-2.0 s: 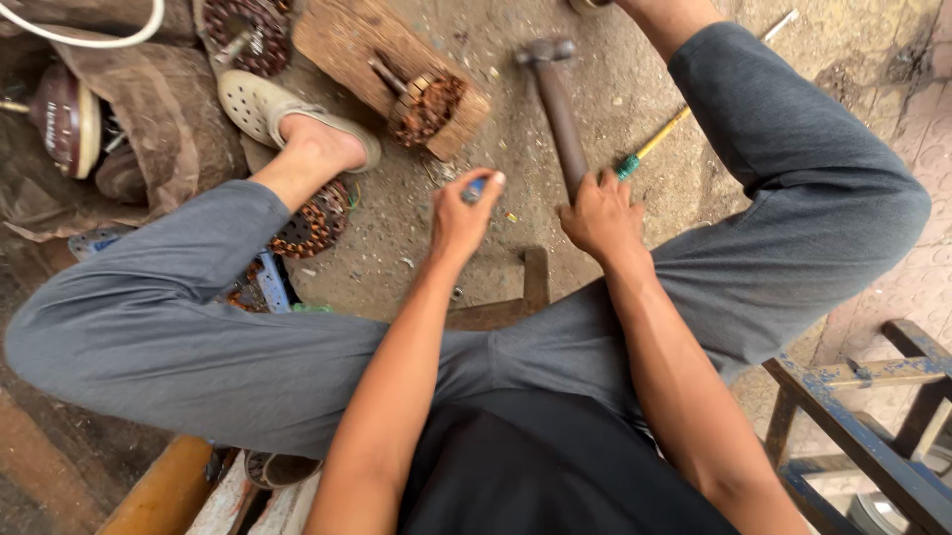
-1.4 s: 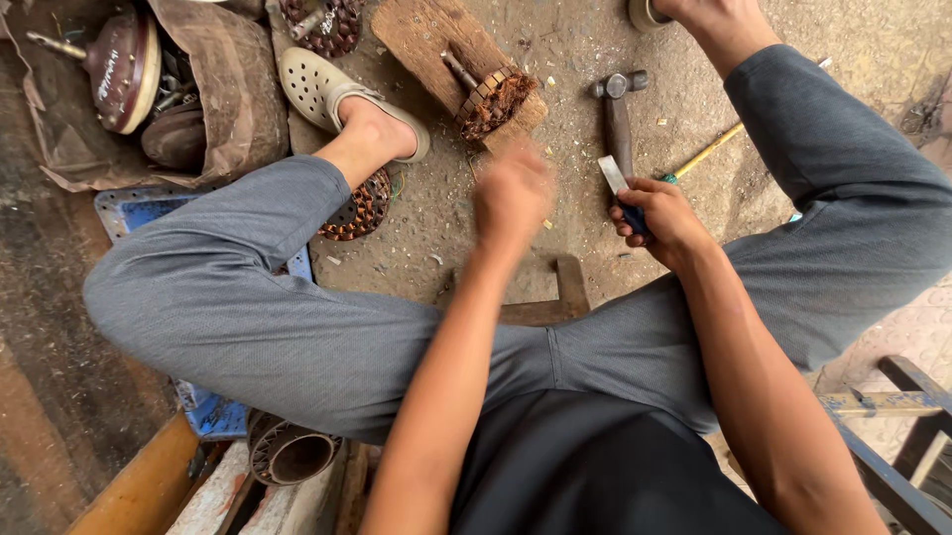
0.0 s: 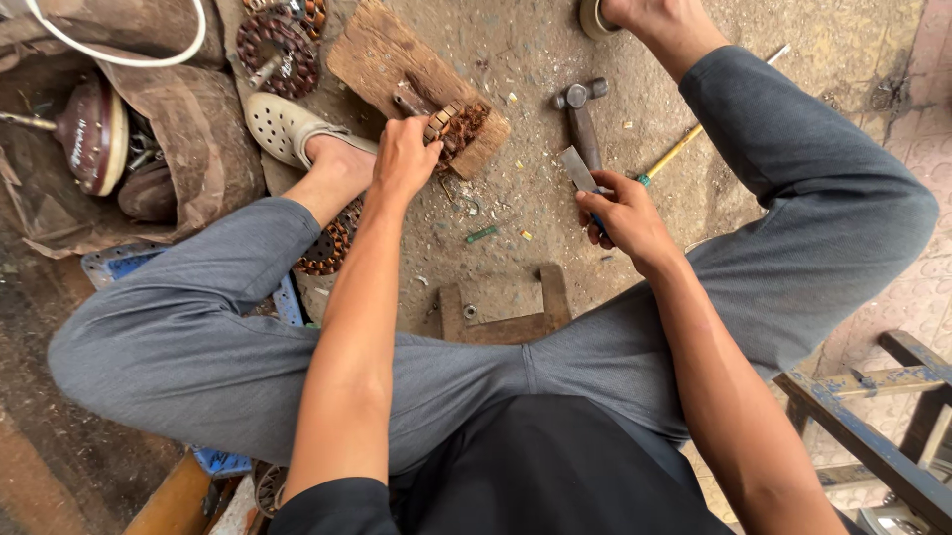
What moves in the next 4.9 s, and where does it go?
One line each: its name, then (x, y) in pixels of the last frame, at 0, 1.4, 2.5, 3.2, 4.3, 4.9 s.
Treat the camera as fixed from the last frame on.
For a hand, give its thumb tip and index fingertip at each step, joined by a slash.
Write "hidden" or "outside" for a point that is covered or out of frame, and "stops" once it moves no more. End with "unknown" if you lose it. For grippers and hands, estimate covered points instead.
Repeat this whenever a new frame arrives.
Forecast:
chisel with blue handle: (589, 193) (539, 188) (486, 161) hidden (426, 140) (407, 161)
left hand: (440, 142)/(434, 123) (443, 148)/(432, 111) (445, 133)/(447, 100) (496, 128)/(454, 101) (448, 134)/(437, 115) (435, 145)/(429, 127)
right hand: (579, 196)/(578, 181) (536, 202)/(545, 175) (481, 154)/(483, 152) (460, 107)/(471, 97) (590, 165)/(601, 173) (571, 170)/(599, 171)

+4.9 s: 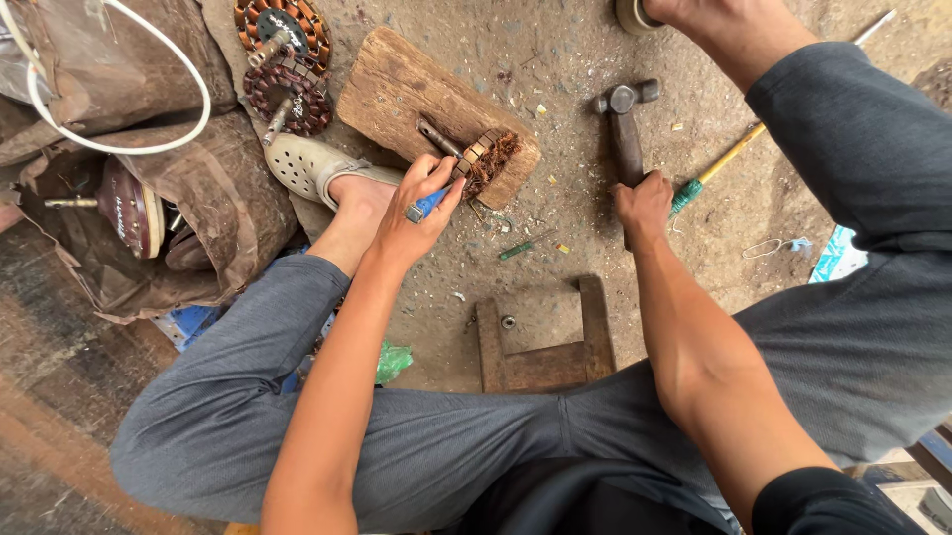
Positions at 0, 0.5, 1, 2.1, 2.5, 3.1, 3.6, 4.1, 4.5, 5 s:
ball-peen hammer with wooden handle: (628, 152) (631, 159) (545, 224) (532, 216) (518, 222) (514, 218) (627, 243) (647, 262) (644, 267) (635, 268)
chisel with blue handle: (431, 202) (449, 164) (479, 147) hidden hidden (494, 89) (428, 85) (346, 114) (346, 149) (348, 157)
left hand: (460, 183)/(452, 160) (472, 158)/(463, 148) (490, 144)/(480, 138) (498, 148)/(489, 136) (494, 150)/(485, 115) (489, 159)/(477, 124) (437, 108)/(452, 107) (380, 138)/(400, 106) (394, 176)/(413, 146) (420, 186)/(390, 137)
right hand: (613, 174)/(646, 171) (614, 192)/(647, 173) (581, 283)/(606, 231) (587, 270)/(610, 227) (588, 273)/(594, 222) (590, 264)/(610, 227) (621, 287)/(639, 287) (635, 285)/(643, 286) (630, 289)/(636, 287) (624, 288)/(631, 288)

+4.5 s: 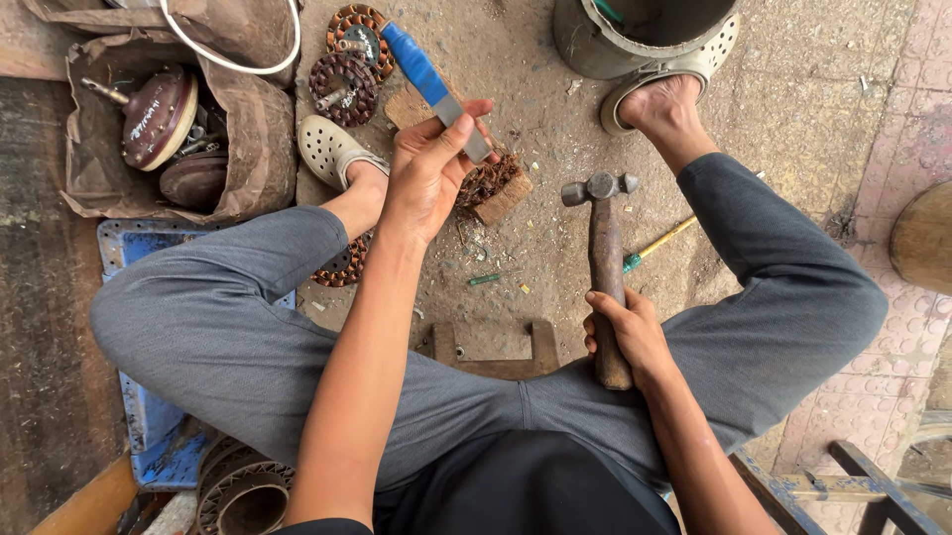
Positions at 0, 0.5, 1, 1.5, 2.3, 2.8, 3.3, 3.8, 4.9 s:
ball-peen hammer with wooden handle: (607, 270) (600, 272) (595, 275) (594, 274) (589, 271) (517, 225) (540, 194) (540, 230) (609, 285)
chisel with blue handle: (437, 92) (438, 97) (438, 167) (451, 177) (467, 182) (477, 182) (486, 181) (471, 160) (462, 174)
left hand: (464, 122)/(482, 110) (480, 134)/(471, 96) (463, 178)/(452, 174) (469, 178)/(458, 178) (481, 181)/(466, 181) (484, 186)/(476, 177) (483, 181)/(481, 175) (486, 178)/(478, 173) (480, 171)/(462, 170)
right hand: (591, 295)/(593, 301) (586, 295)/(589, 301) (580, 296)/(584, 302) (581, 298)/(584, 303) (574, 300)/(581, 302) (533, 272)/(554, 233) (565, 254)/(589, 217) (561, 275)/(581, 232) (592, 319)/(601, 324)

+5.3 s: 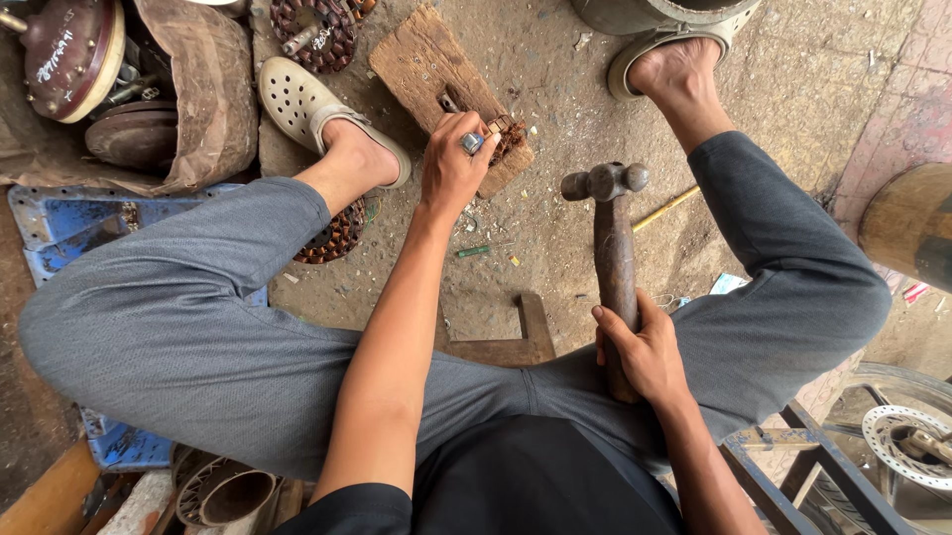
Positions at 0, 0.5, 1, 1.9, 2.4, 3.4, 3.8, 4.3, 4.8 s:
ball-peen hammer with wooden handle: (614, 270) (565, 226) (563, 202) (616, 224) (675, 291) (655, 284) (646, 287) (553, 229) (570, 199)
chisel with blue handle: (473, 143) (478, 146) (479, 142) (481, 133) (430, 114) (458, 130) (488, 156) (493, 157) (497, 159)
left hand: (495, 139)/(476, 139) (491, 137)/(499, 126) (501, 156)/(500, 142) (502, 134)/(491, 132) (428, 72)/(440, 99) (480, 115)/(476, 125) (498, 137)/(492, 121) (501, 149)/(476, 116) (494, 142)/(479, 119)
right hand: (597, 308)/(605, 311) (572, 284)/(596, 244) (566, 248)/(586, 200) (610, 271)/(620, 272) (660, 318)/(648, 320) (645, 308)/(639, 318) (632, 312)/(632, 324) (560, 281)/(585, 240) (576, 262)/(601, 225)

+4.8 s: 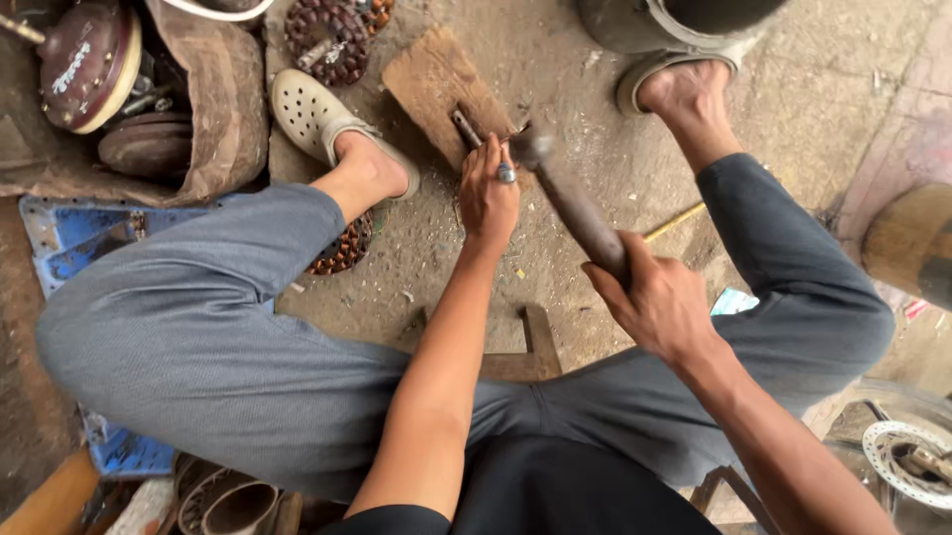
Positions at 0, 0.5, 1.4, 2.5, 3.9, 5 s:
ball-peen hammer with wooden handle: (580, 215) (584, 224) (645, 303) (641, 304) (565, 212) (637, 201)
chisel with blue handle: (506, 172) (505, 166) (460, 143) (480, 156) hidden (494, 156)
left hand: (503, 155)/(488, 133) (502, 157)/(492, 136) (478, 133)/(479, 134) (490, 172)/(497, 149) (491, 163)/(500, 154) (495, 161)/(502, 135)
right hand: (586, 278)/(611, 242) (586, 277)/(616, 232) (633, 334)/(634, 344) (629, 333)/(629, 332) (598, 261)/(625, 218) (648, 254)/(676, 235)

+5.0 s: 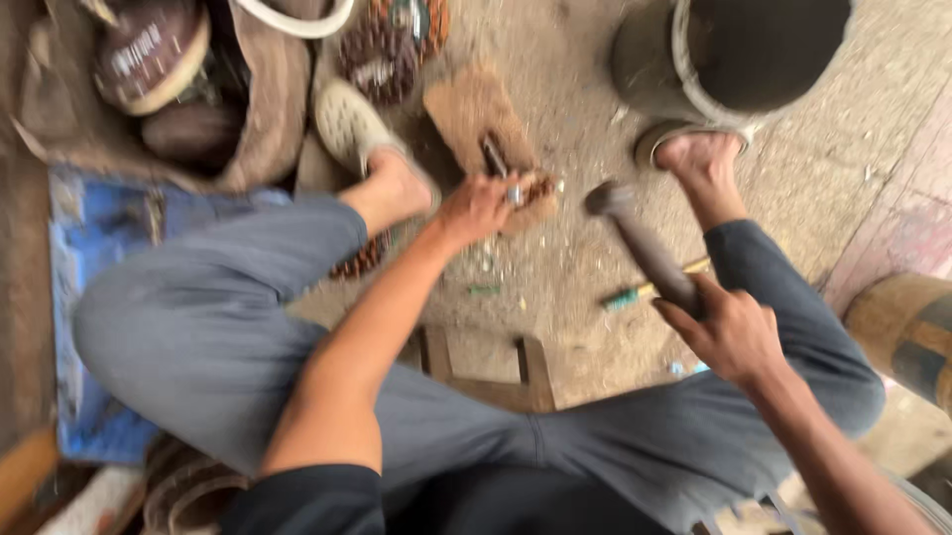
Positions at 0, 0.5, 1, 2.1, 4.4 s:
ball-peen hammer with wooden handle: (649, 256) (676, 377) (675, 379) (596, 261) (592, 318)
chisel with blue handle: (515, 193) (501, 170) (504, 167) (517, 195) hidden
left hand: (515, 198)/(525, 175) (514, 187)/(514, 182) (523, 181)/(520, 172) (544, 204)/(549, 189) unknown
right hand: (655, 307)/(681, 293) (659, 400)/(658, 414) (658, 403)/(656, 413) (604, 323)/(623, 293) (586, 336)/(590, 345)

